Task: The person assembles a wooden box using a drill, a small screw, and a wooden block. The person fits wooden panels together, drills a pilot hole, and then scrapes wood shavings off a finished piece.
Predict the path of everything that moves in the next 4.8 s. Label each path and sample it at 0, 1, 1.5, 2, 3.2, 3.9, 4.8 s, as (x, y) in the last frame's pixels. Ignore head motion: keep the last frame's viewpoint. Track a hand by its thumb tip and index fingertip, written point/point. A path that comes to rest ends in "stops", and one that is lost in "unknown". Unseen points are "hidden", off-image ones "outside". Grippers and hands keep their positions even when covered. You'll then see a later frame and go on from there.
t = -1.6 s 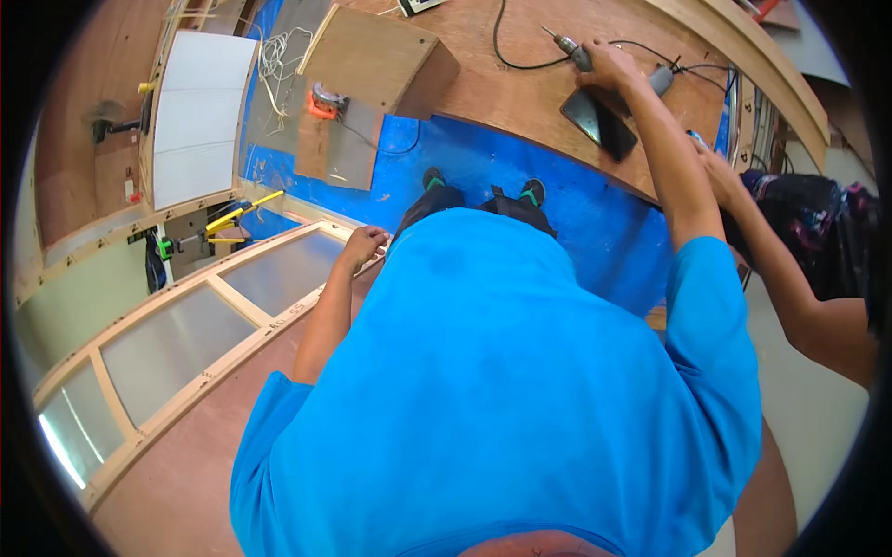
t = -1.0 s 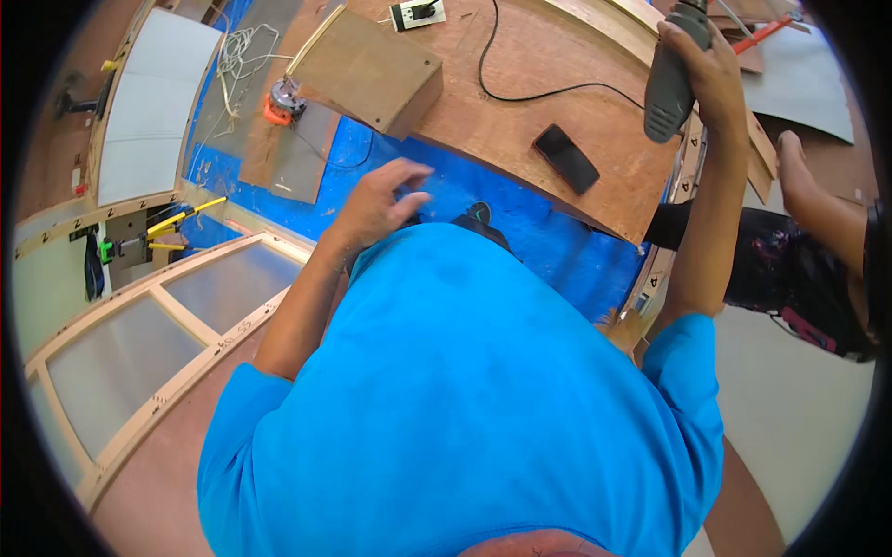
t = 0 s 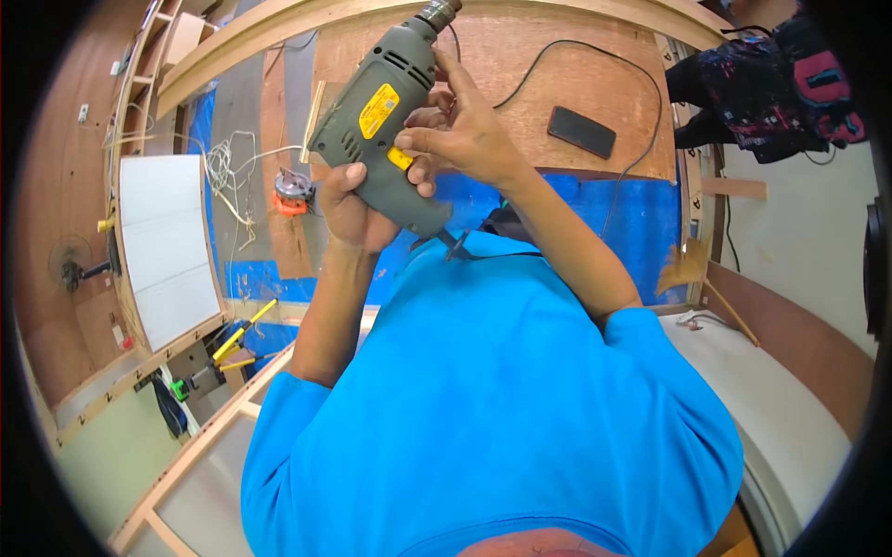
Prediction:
gray corded electric drill with yellow label: (376, 111) (379, 115) (389, 95) (401, 81) (299, 141) (343, 145) (338, 141)
left hand: (358, 173)/(407, 114) (381, 139)/(349, 139) (391, 115)/(359, 117) (386, 110)/(367, 67) (287, 184)/(295, 169) (340, 180)/(348, 158) (339, 180)/(342, 158)
right hand: (401, 146)/(423, 55) (411, 143)/(410, 103) (405, 136)/(412, 111) (405, 138)/(411, 112) (405, 137)/(411, 110) (471, 97)/(469, 94) (426, 114)/(415, 106)

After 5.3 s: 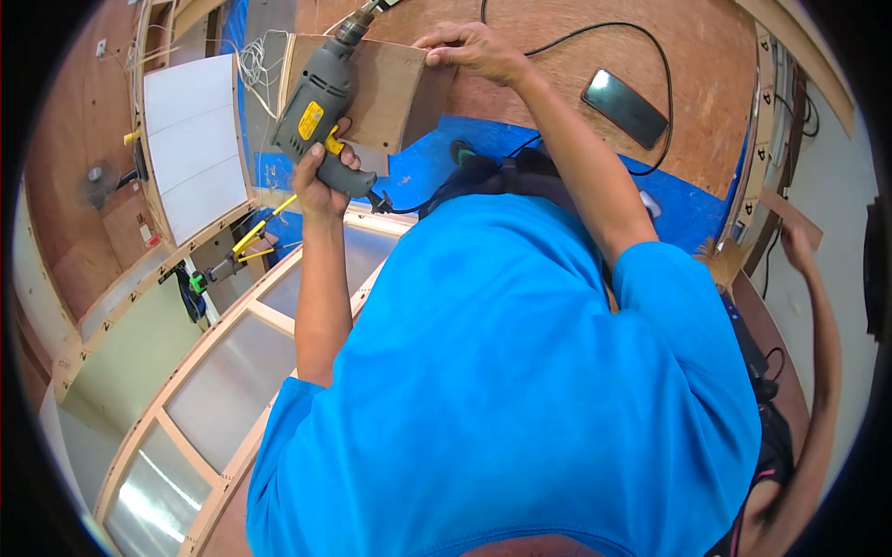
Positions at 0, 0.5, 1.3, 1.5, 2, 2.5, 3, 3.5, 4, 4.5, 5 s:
gray corded electric drill with yellow label: (316, 102) (321, 101) (353, 83) (408, 66) (425, 67) (384, 165) (288, 183) (247, 150) (280, 113) (281, 104) (279, 100)
small dark screw: hidden hidden (571, 33) (590, 31) (586, 40) (510, 97) (445, 78) (409, 72) (406, 75) (400, 79) (418, 69)
left hand: (317, 147)/(328, 116) (317, 146)/(326, 114) (326, 150)/(341, 92) (372, 136)/(377, 82) (396, 133)/(393, 83) (362, 236)/(339, 161) (272, 251)/(256, 187) (218, 177)/(210, 109) (256, 179)/(242, 95) (266, 166)/(226, 89) (250, 165)/(208, 84)
right hand: (424, 63)/(413, 51) (529, 67)/(517, 65) (587, 29)/(568, 24) (608, 33)/(589, 27) (601, 37)/(584, 31) (519, 91)/(506, 94) (453, 70)/(423, 49) (407, 61)/(373, 28) (419, 54)/(394, 27) (424, 38)/(412, 60) (427, 47)/(408, 56)

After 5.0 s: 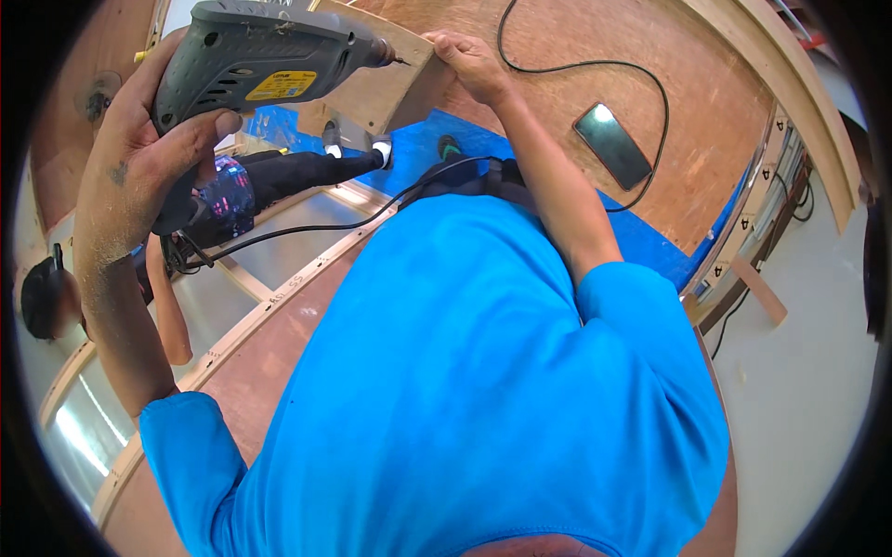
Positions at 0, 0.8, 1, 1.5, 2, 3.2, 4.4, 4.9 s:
gray corded electric drill with yellow label: (272, 65) (269, 66) (269, 73) (268, 75) (271, 74) (265, 59) (234, 70) (241, 68)
small dark screw: (407, 64) (409, 63) (406, 63) (408, 59) (410, 56) (381, 57) (349, 62) (387, 58)
left hand: (230, 122)/(215, 35) (231, 122)/(221, 42) (231, 136)/(226, 47) (213, 138)/(213, 49) (205, 139)/(206, 44) (212, 131)/(237, 49) (206, 121)/(220, 79) (211, 119)/(223, 81)
right hand: (434, 41)/(416, 46) (435, 38)/(417, 44) (403, 32)/(402, 43) (403, 34)/(401, 45) (404, 33)/(401, 45) (404, 35)/(406, 52) (270, 154)/(241, 123) (356, 101)/(353, 77)

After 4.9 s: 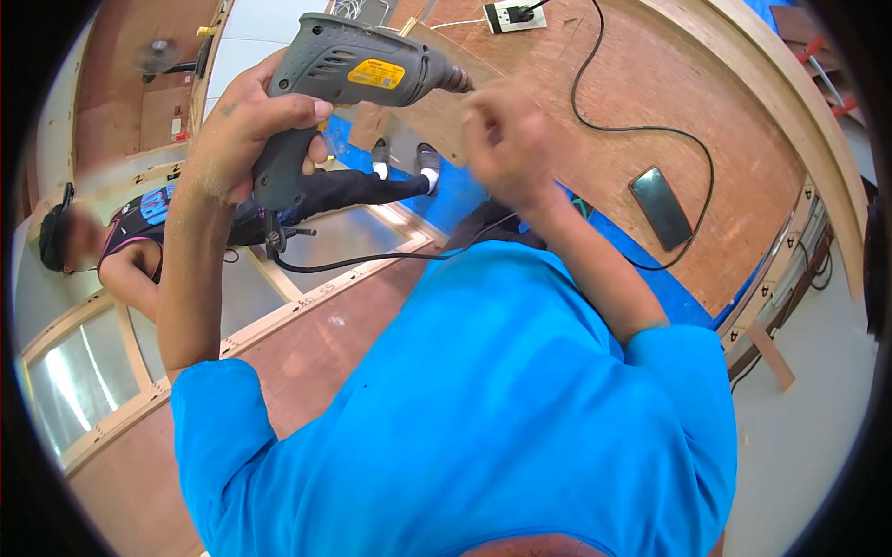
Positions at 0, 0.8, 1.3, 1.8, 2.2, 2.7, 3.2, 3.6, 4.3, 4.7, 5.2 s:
gray corded electric drill with yellow label: (365, 65) (339, 83) (354, 100) (367, 109) (383, 90) (394, 81) stops
small dark screw: (498, 96) (521, 101) (516, 116) (515, 113) (510, 110) (504, 107) (498, 105) (499, 102) (515, 107) (517, 101) (519, 101)
left hand: (328, 106)/(338, 72) (280, 146)/(300, 95) (295, 168)/(319, 104) (310, 179)/(327, 82) (316, 140)/(341, 45) (323, 134)/(344, 40) (320, 133)/(334, 42) (322, 133)/(328, 41) (330, 123)/(344, 27) (318, 131)/(332, 35) (323, 123)/(330, 12)
right hand: (455, 128)/(458, 105) (526, 113)/(528, 103) (515, 121)/(516, 113) (505, 118)/(515, 89) (510, 106)/(504, 73) (499, 103)/(498, 68) (502, 121)/(501, 94) (502, 110)/(502, 101) (503, 73)/(500, 85) (510, 72)/(508, 91) (507, 72)/(508, 93)

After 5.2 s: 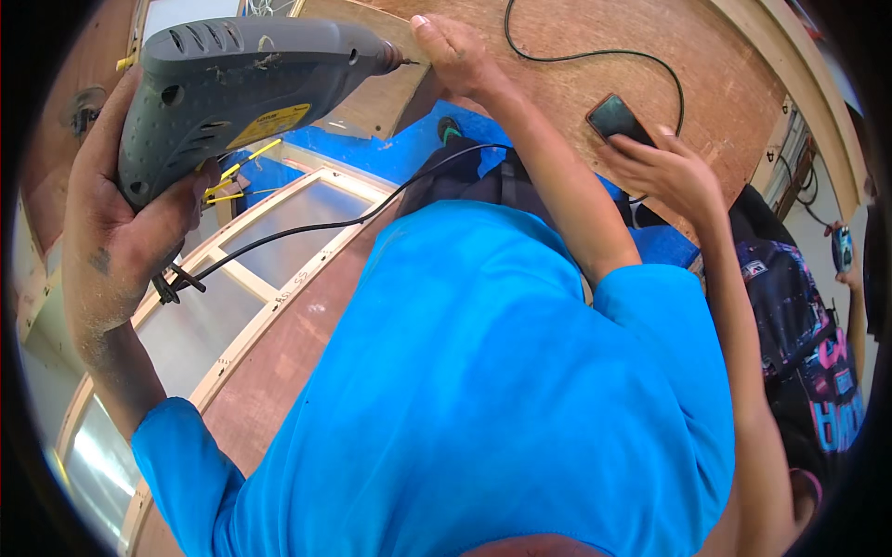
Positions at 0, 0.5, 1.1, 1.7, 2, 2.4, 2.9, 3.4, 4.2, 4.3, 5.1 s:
gray corded electric drill with yellow label: (251, 89) (250, 92) (250, 88) (279, 95) (269, 82) (275, 85) (267, 93) (252, 105) (264, 129) stops
small dark screw: (415, 63) (414, 65) (420, 59) (428, 74) (432, 82) (437, 92) (443, 87) (435, 84) (425, 88) stops
left hand: (193, 178)/(164, 52) (198, 193)/(169, 70) (197, 190)/(180, 71) (237, 165)/(243, 67) (223, 151)/(231, 62) (230, 150)/(243, 68) (213, 164)/(230, 76) (202, 185)/(220, 102) (219, 211)/(213, 98) (209, 211)/(200, 99) (212, 212)/(217, 103)
right hand: (416, 22)/(425, 44) (418, 22)/(425, 43) (418, 22)/(428, 43) (415, 23)/(424, 42) (417, 23)/(428, 44) (447, 52)/(446, 31) (440, 95)/(447, 81) (443, 94)/(446, 89) (439, 91)/(430, 82) (447, 91)/(436, 81) (433, 93)/(424, 83)

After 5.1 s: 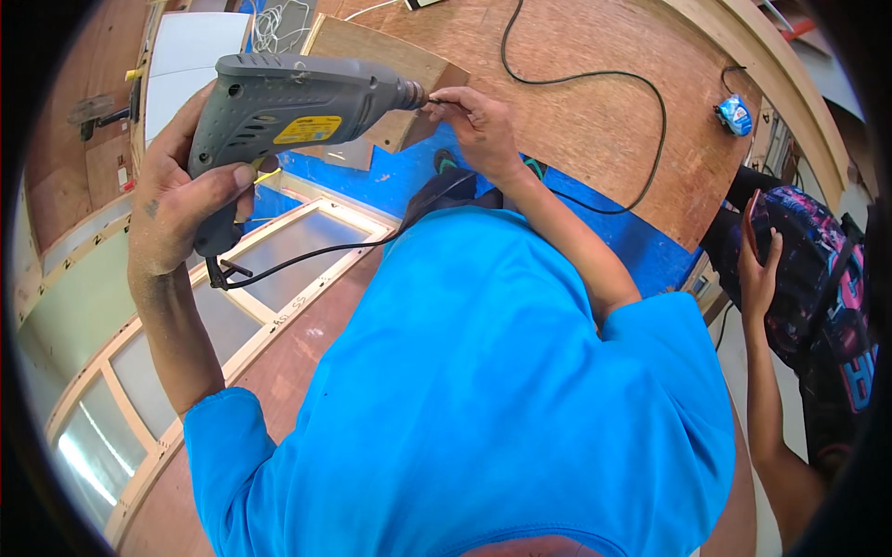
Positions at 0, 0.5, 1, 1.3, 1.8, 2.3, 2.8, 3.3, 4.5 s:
gray corded electric drill with yellow label: (295, 109) (284, 72) (179, 189) (316, 108) (306, 71) (292, 75) (290, 83) stops
small dark screw: (435, 100) (431, 88) (427, 76) (425, 68) (428, 90) (434, 75) (435, 72) (432, 72) hidden
left hand: (243, 177)/(255, 87) (217, 116)/(235, 17) (226, 110)/(250, 28) (236, 126)/(252, 42) (251, 143)/(255, 42) (247, 153)/(236, 57) (230, 145)/(207, 39) (230, 157)/(213, 56) (237, 160)/(221, 72)
right hand: (439, 109)/(432, 99) (426, 61)/(424, 54) (436, 65)/(429, 63) (436, 69)/(431, 66) (440, 43)/(437, 41) (428, 46)/(429, 61) (427, 46)/(427, 63) (424, 47)/(424, 59) (415, 93)/(407, 80)

